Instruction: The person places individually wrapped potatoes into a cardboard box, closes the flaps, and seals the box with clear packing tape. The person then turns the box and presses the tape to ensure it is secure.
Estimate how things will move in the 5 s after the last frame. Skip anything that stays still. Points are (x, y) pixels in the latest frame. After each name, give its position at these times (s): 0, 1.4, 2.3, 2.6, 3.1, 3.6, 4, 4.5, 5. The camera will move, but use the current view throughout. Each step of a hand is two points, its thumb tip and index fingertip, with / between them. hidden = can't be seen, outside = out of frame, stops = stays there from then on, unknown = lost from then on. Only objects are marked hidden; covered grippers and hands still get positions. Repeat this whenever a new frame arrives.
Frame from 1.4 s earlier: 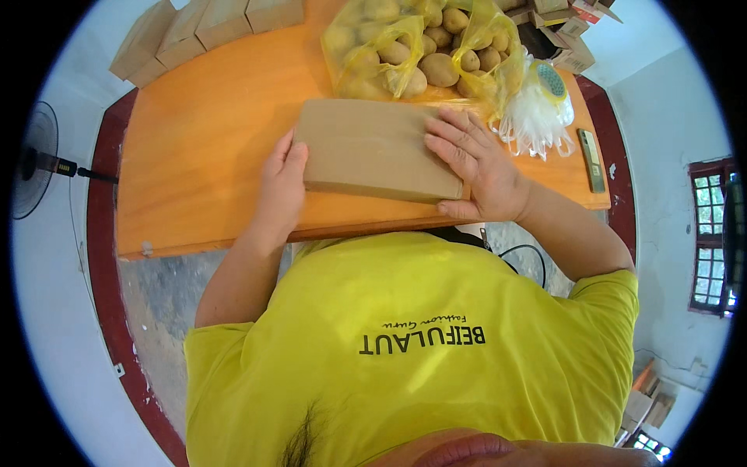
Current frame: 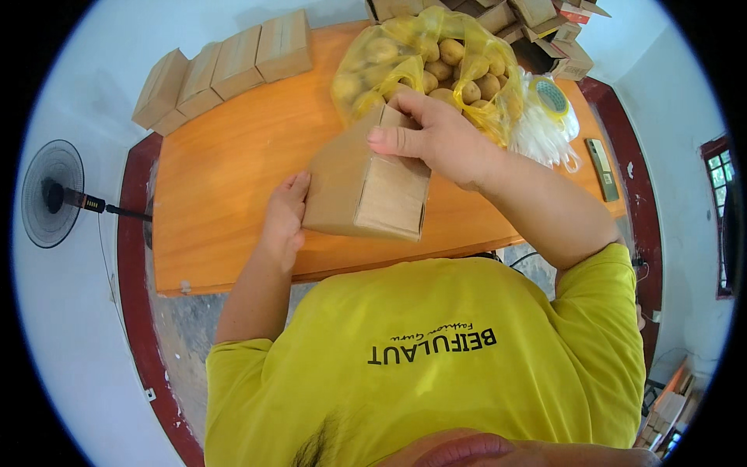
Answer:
taped brown cardboard box: (368, 175) (345, 178) (314, 179) (329, 192) (363, 174) (398, 184) (391, 195) (385, 202) (386, 201)
left hand: (305, 172)/(320, 174) (367, 173)/(393, 148) unknown
right hand: (366, 137)/(382, 131) (410, 234)/(370, 123) (402, 214)/(400, 172) (404, 203)/(407, 201) (435, 188)/(435, 187) (472, 184)/(468, 182) (464, 186)/(461, 193) (450, 190)/(458, 200) (446, 191)/(453, 200)

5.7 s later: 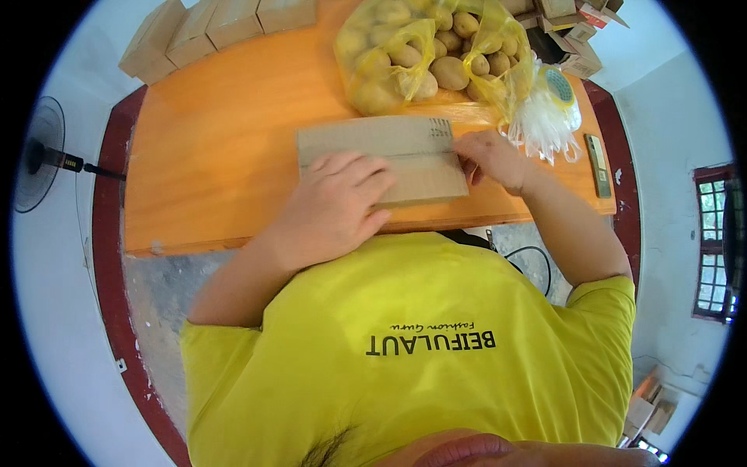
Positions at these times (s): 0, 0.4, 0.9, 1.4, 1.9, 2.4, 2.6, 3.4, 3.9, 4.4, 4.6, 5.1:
left hand: (374, 217)/(386, 177) (446, 198)/(452, 179) (451, 208)/(451, 201) (458, 206)/(459, 196) (460, 205)/(461, 193) (458, 197)/(455, 189) (454, 197)/(453, 189) (338, 227)/(341, 193) (371, 226)/(398, 181) (416, 235)/(451, 204) (388, 224)/(421, 171) (318, 235)/(321, 174)
right hand: (450, 141)/(454, 166) (450, 109)/(451, 154) (418, 135)/(423, 125) (368, 153)/(379, 117) (309, 158)/(327, 122) (424, 126)/(428, 86) (431, 133)/(447, 132) (433, 134)/(439, 146) (436, 135)/(430, 143) (434, 133)/(434, 146) stops

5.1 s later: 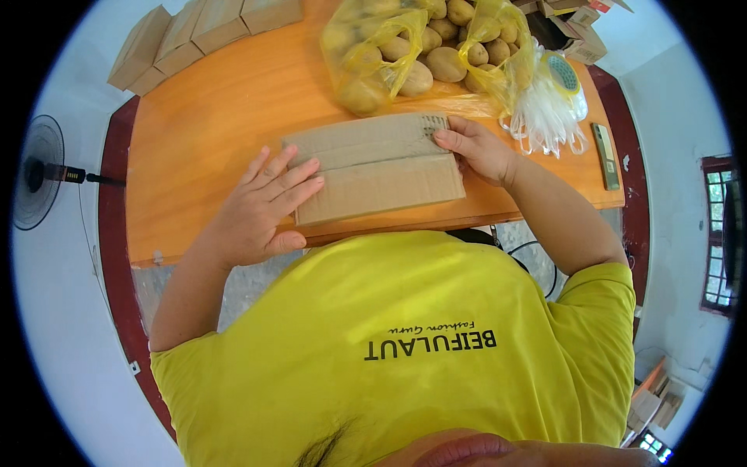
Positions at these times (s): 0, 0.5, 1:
left hand: (311, 245)/(313, 180) (354, 235)/(368, 168) (400, 217)/(429, 167)

